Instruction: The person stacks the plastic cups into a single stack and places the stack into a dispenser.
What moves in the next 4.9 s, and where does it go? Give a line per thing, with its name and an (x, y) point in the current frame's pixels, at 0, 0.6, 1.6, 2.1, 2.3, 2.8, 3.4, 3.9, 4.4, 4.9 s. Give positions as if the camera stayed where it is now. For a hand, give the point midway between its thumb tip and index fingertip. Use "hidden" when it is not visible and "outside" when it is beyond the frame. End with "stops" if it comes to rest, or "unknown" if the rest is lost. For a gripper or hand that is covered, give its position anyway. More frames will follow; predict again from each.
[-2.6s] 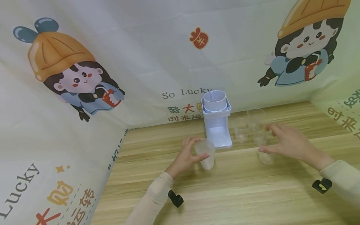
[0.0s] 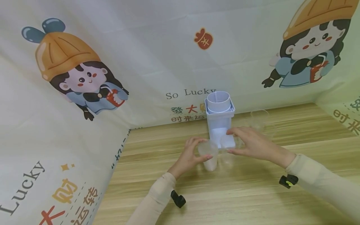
clear plastic cup: (227, 149) (225, 145) (217, 129) (208, 132) (207, 135) (206, 143) (207, 149) (208, 151) stops
right hand: (220, 139) (217, 136) (211, 123) (201, 126) (199, 129) (197, 135) (198, 139) (198, 141) (198, 143) (197, 144)

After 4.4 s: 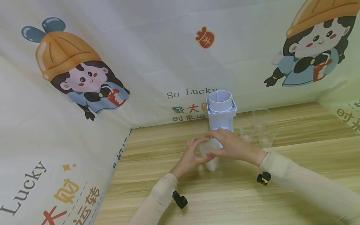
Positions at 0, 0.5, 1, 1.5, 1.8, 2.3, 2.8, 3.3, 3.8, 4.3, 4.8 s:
right hand: (199, 142) (199, 143) (206, 137) (232, 119) (247, 114) (257, 120) (256, 125) (257, 126) (258, 126) (258, 127) (258, 130)

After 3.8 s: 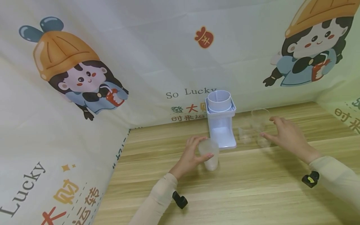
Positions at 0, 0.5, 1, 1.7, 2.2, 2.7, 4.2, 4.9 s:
clear plastic cup: (265, 135) (267, 136) (267, 139) (250, 143) (235, 147) (227, 149) (216, 132) (208, 137)
right hand: (256, 126) (257, 127) (257, 130) (240, 134) (225, 139) (220, 140) (211, 124) (202, 130)

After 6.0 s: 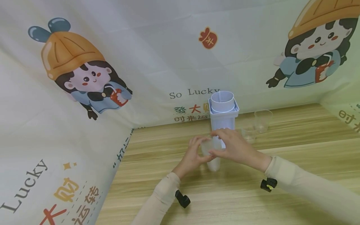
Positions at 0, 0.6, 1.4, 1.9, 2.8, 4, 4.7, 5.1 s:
clear plastic cup: (249, 133) (249, 133) (249, 133) (249, 133) (249, 133) (249, 131) (256, 139) (247, 142)
right hand: (204, 141) (204, 142) (205, 143) (208, 139) (234, 122) (240, 123) (246, 132) (238, 134)

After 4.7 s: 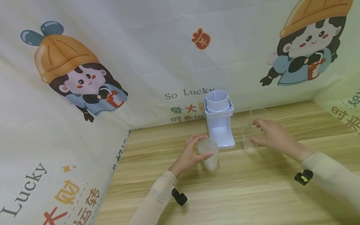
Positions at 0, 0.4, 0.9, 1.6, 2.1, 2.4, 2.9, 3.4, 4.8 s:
clear plastic cup: (251, 137) (242, 141) (234, 143) (227, 145) (228, 137) (225, 133) (220, 127) (209, 131) (207, 146)
right hand: (241, 130) (234, 133) (225, 136) (221, 136) (221, 129) (220, 126) (215, 121) (204, 122) (201, 137)

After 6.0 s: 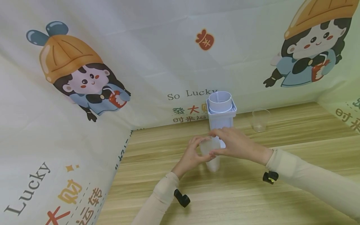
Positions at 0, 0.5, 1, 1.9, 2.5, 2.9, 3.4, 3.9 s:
right hand: (203, 142) (204, 143) (208, 137) (243, 111) (250, 111) (250, 113) (251, 112) (256, 115)

